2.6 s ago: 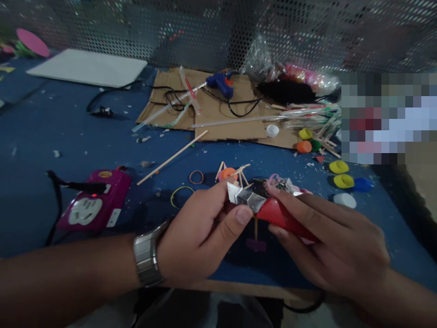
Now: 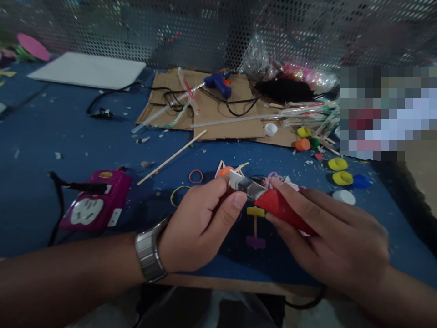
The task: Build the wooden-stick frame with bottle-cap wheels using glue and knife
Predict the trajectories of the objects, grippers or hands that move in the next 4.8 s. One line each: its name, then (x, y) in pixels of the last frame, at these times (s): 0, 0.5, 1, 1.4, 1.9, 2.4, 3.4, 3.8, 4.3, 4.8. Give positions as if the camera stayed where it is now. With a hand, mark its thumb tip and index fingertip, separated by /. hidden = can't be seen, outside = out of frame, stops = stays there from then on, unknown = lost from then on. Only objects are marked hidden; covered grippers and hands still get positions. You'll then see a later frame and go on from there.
red utility knife: (277, 203) (273, 207) (273, 208) (273, 212) (273, 213) (274, 212) (273, 210) (275, 206) (275, 205) (272, 208)
left hand: (248, 193)/(235, 216) (262, 203)/(244, 213) (253, 206)/(237, 222) (246, 204)/(229, 230) (252, 207)/(235, 231) (251, 203)/(226, 227) (260, 211)/(234, 224) (259, 206)/(229, 223) (259, 200)/(242, 215) (255, 207)/(238, 226)
right hand: (277, 207)/(270, 182) (275, 213)/(266, 187) (276, 215)/(264, 189) (277, 217)/(263, 190) (278, 217)/(266, 192) (277, 217)/(267, 191) (277, 214)/(266, 188) (274, 211)/(269, 185) (277, 212)/(270, 183) (276, 215)/(264, 187)

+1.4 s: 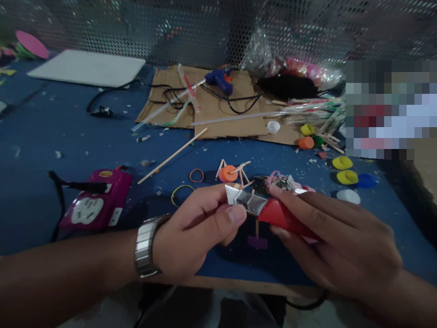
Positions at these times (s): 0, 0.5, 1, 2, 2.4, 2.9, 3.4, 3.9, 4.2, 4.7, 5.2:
left hand: (249, 205)/(231, 231) (255, 208)/(236, 231) (253, 204)/(228, 228) (262, 212)/(235, 225) (262, 206)/(231, 224) (262, 201)/(243, 216) (257, 208)/(240, 226) (255, 203)/(239, 230) (258, 203)/(234, 230) (260, 205)/(241, 221) (248, 208)/(235, 227)
right hand: (280, 217)/(266, 189) (281, 217)/(269, 191) (279, 217)/(270, 191) (280, 214)/(269, 188) (277, 211)/(271, 185) (280, 212)/(272, 182) (278, 215)/(267, 187) (279, 217)/(268, 188) (279, 214)/(268, 189) (278, 217)/(268, 188) (281, 221)/(270, 191)

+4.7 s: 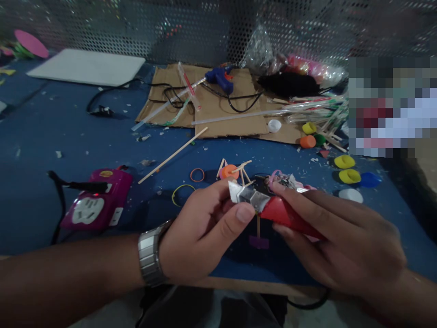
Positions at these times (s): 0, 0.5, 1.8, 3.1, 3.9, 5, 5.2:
red utility knife: (277, 209) (276, 211) (281, 202) (287, 193) (289, 194) (279, 209) (279, 209)
left hand: (261, 205)/(242, 221) (249, 208)/(236, 227) (255, 198)/(231, 225) (249, 194)/(244, 216) (250, 192)/(242, 216) (245, 202)/(243, 234) (247, 203)/(252, 225)
right hand: (280, 217)/(269, 188) (282, 220)/(271, 191) (282, 206)/(275, 177) (286, 202)/(276, 175) (289, 202)/(274, 179) (284, 217)/(269, 190) (287, 217)/(270, 191)

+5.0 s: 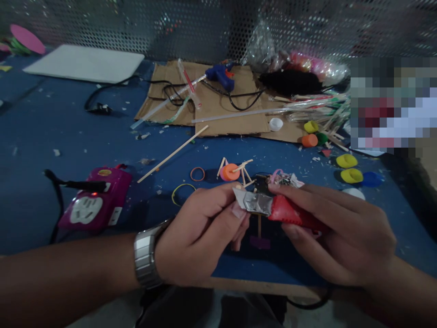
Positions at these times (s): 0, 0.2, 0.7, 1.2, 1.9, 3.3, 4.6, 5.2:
left hand: (247, 202)/(245, 234) (249, 202)/(254, 226) (249, 197)/(251, 217) (250, 196)/(254, 211) (259, 211)/(246, 226) (257, 215)/(243, 227) (263, 218)/(244, 241) (258, 208)/(232, 238)

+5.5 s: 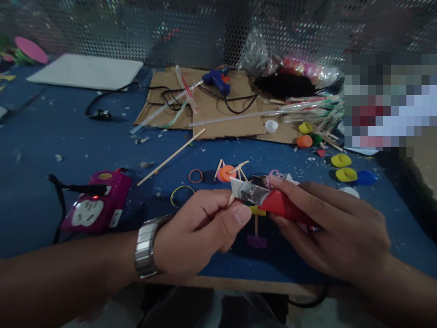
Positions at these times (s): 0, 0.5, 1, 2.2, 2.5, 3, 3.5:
red utility knife: (277, 202) (272, 213) (272, 217) (288, 188) (297, 189) (285, 207) (282, 206)
short wooden stick: (231, 200) (225, 206) hidden (236, 207) (239, 192) (247, 193) (246, 193)
left hand: (253, 207)/(221, 233) (276, 228)/(229, 239) (264, 225)/(223, 242) (253, 208)/(227, 243) (247, 195)/(259, 219) (257, 198)/(258, 236) (253, 202)/(259, 231)
right hand: (278, 208)/(269, 180) (279, 218)/(264, 191) (281, 221)/(263, 195) (284, 200)/(277, 171) (292, 201)/(281, 173) (278, 219)/(264, 187) (275, 213)/(263, 185)

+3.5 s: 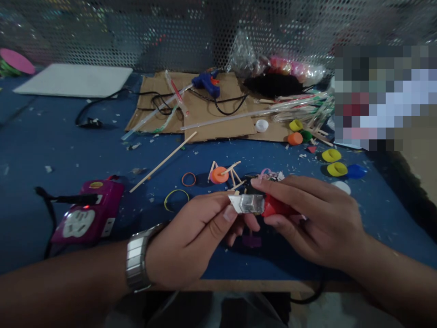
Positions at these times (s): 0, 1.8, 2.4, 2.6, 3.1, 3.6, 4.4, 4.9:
short wooden stick: (236, 194) (234, 197) (233, 196) (233, 196) (233, 195) (232, 195) (228, 202) (225, 206)
left hand: (242, 203)/(251, 232) (257, 219)/(258, 174) (253, 221)/(262, 174) (254, 223)/(267, 181) (252, 221)/(265, 181) (251, 220)/(262, 182) (252, 213)/(237, 249) (260, 217)/(260, 191)

